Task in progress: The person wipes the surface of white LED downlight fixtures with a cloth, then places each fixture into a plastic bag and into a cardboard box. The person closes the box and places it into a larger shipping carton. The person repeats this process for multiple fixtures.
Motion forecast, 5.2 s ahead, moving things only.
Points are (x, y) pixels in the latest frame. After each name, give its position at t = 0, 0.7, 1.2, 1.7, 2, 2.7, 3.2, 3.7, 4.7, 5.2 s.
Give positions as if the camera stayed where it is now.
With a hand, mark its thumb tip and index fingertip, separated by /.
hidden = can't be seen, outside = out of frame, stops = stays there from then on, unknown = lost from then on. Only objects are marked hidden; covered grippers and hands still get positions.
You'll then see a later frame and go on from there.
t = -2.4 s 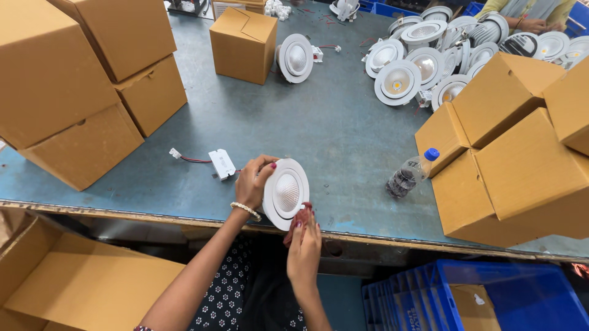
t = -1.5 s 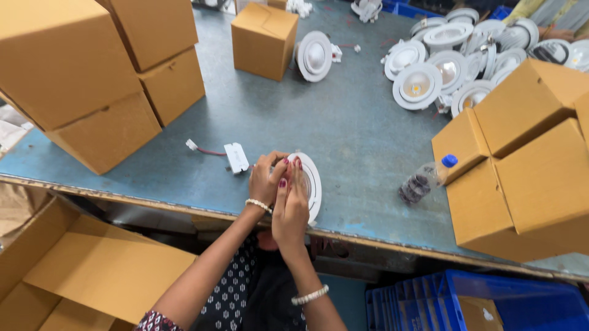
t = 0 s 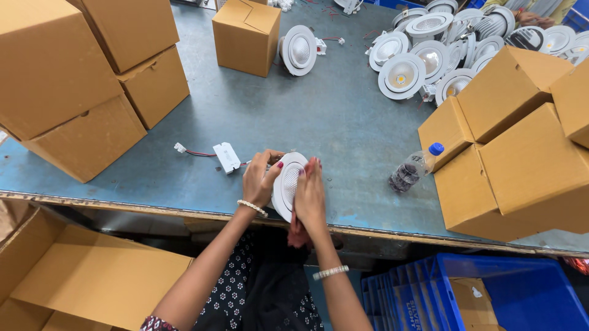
reddish wiping cloth: (297, 230) (297, 239) (299, 241) (301, 243) (306, 217) (295, 217) (277, 165) (293, 179) (307, 196) (292, 239)
left hand: (281, 164)/(282, 156) (286, 167)/(285, 157) (285, 167)/(284, 158) (286, 167)/(283, 158) (285, 164)/(284, 157) (277, 162)/(281, 157) (269, 161)/(273, 157) (275, 160)/(278, 157) (275, 158)/(279, 159) (267, 156)/(276, 159)
right hand: (303, 173)/(314, 158) (308, 195)/(318, 175) (307, 200)/(318, 181) (308, 202)/(318, 182) (301, 224)/(310, 204) (286, 230)/(296, 208) (273, 180)/(281, 156) (295, 163)/(298, 156) (309, 180)/(307, 177) (306, 226)/(299, 228)

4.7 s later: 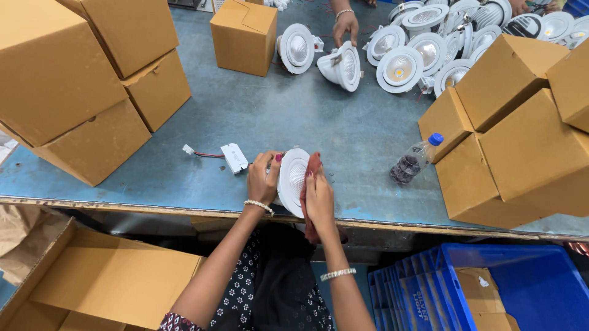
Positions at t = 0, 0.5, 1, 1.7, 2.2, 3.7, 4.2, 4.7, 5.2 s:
white LED downlight with wired driver: (294, 182) (297, 182) (295, 184) (217, 131) stops
white LED downlight with finned back: (341, 67) (341, 67) (341, 67) (341, 67) (341, 67) (304, 172) (301, 172) (312, 169) (308, 173)
reddish wiping cloth: (311, 191) (298, 234) (309, 213) (379, 200) (380, 211) (317, 155) (320, 138) (316, 174) (302, 205)
left hand: (278, 155)/(282, 156) (270, 153)/(280, 156) (288, 177)/(283, 163) (206, 121)/(196, 113) (317, 94)/(309, 83) (310, 143)/(308, 138) (309, 145)/(311, 147) (297, 136)/(307, 147) (301, 150)/(304, 150)
right hand: (312, 175)/(310, 173) (311, 221)/(304, 223) (335, 211)/(325, 201) (397, 183)/(391, 178) (403, 193)/(396, 188) (312, 168)/(312, 154) (314, 151)/(317, 134) (296, 166)/(302, 149) (283, 218)/(296, 199)

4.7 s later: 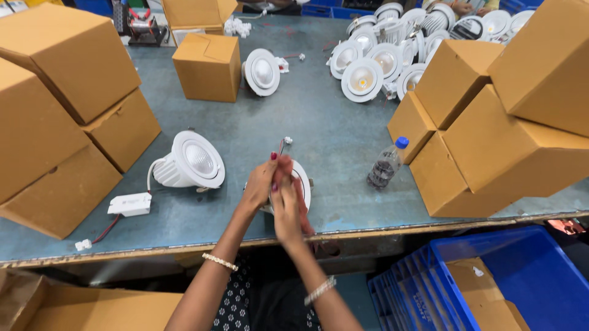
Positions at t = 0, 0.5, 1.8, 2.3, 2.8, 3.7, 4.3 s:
white LED downlight with finned back: (291, 187) (288, 191) (286, 186) (288, 195) (286, 194) (285, 196) (283, 199)
reddish wiping cloth: (296, 191) (286, 224) (279, 184) (305, 200) (306, 204) (306, 202) (309, 220)
left hand: (272, 156)/(285, 165) (278, 169)/(282, 169) (261, 159)/(272, 155) (274, 171)/(282, 166) (274, 171)/(284, 167) (272, 178)/(281, 169) (268, 184)/(278, 171)
right hand: (274, 186)/(279, 168) (269, 240)/(280, 219) (266, 183)/(260, 167) (295, 212)/(299, 197) (303, 208)/(306, 200) (305, 196)/(305, 189) (309, 202)/(307, 196)

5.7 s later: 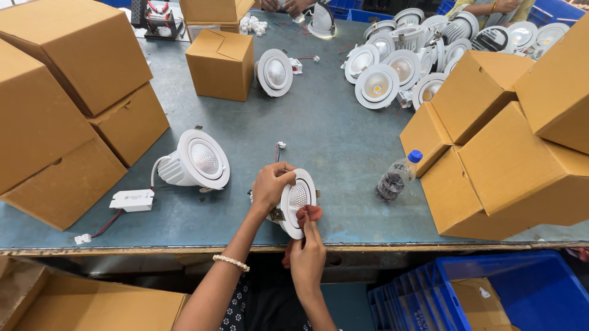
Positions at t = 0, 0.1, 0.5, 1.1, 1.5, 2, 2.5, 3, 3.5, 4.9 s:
reddish wiping cloth: (307, 217) (308, 216) (307, 206) (285, 182) (273, 224) (279, 200) (297, 178) (305, 229) (282, 219) (383, 264)
left hand: (292, 179)/(296, 176) (290, 177)/(295, 175) (287, 175)/(292, 173) (282, 163)/(289, 171) (277, 161)/(284, 172) (280, 165)/(282, 174) (277, 168)/(285, 173) (274, 178)/(278, 181) (271, 180)/(274, 183) unknown
right hand: (299, 234)/(304, 213) (302, 234)/(306, 212) (311, 225)/(309, 206) (283, 201)/(282, 182) (268, 235)/(267, 211) (275, 218)/(273, 193) (278, 186)/(288, 164) (312, 237)/(311, 222) (278, 230)/(280, 218) (412, 265)/(403, 251)

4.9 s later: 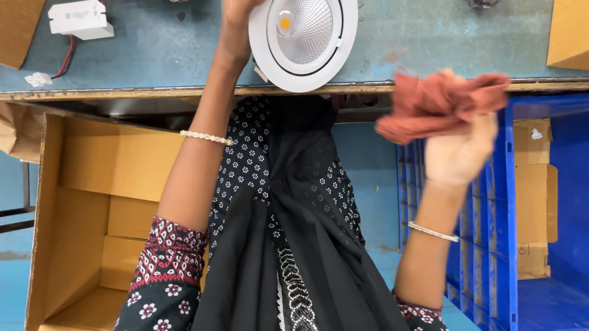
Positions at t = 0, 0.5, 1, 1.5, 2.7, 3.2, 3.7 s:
white LED downlight with finned back: hidden (307, 30) (308, 31) (312, 28) (323, 26) stops
reddish wiping cloth: (440, 105) (566, 24) outside (518, 5) outside outside (313, 88)
clear plastic bottle with blue cap: (484, 3) (484, 3) outside outside outside stops
right hand: (484, 107)/(477, 88) outside outside outside outside outside (324, 79)/(323, 74)

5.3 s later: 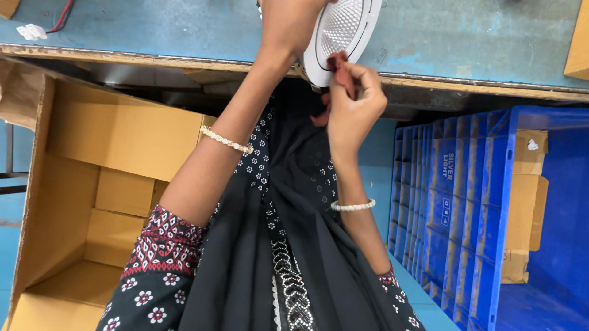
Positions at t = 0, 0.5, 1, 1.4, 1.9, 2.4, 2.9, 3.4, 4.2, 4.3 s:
white LED downlight with finned back: hidden hidden (333, 26) (335, 21) (332, 19) outside outside stops
reddish wiping cloth: (338, 83) (339, 80) (353, 80) (359, 44) (350, 68) (431, 50) (418, 70) (437, 58) (427, 52) (427, 50)
right hand: (334, 72)/(335, 69) (337, 72)/(336, 69) (359, 65)/(356, 60) (365, 28)/(371, 14) (362, 48)/(361, 37) (471, 7)/outside (446, 30)/(444, 22) (445, 53)/(438, 51) (460, 4)/outside (460, 3)/outside

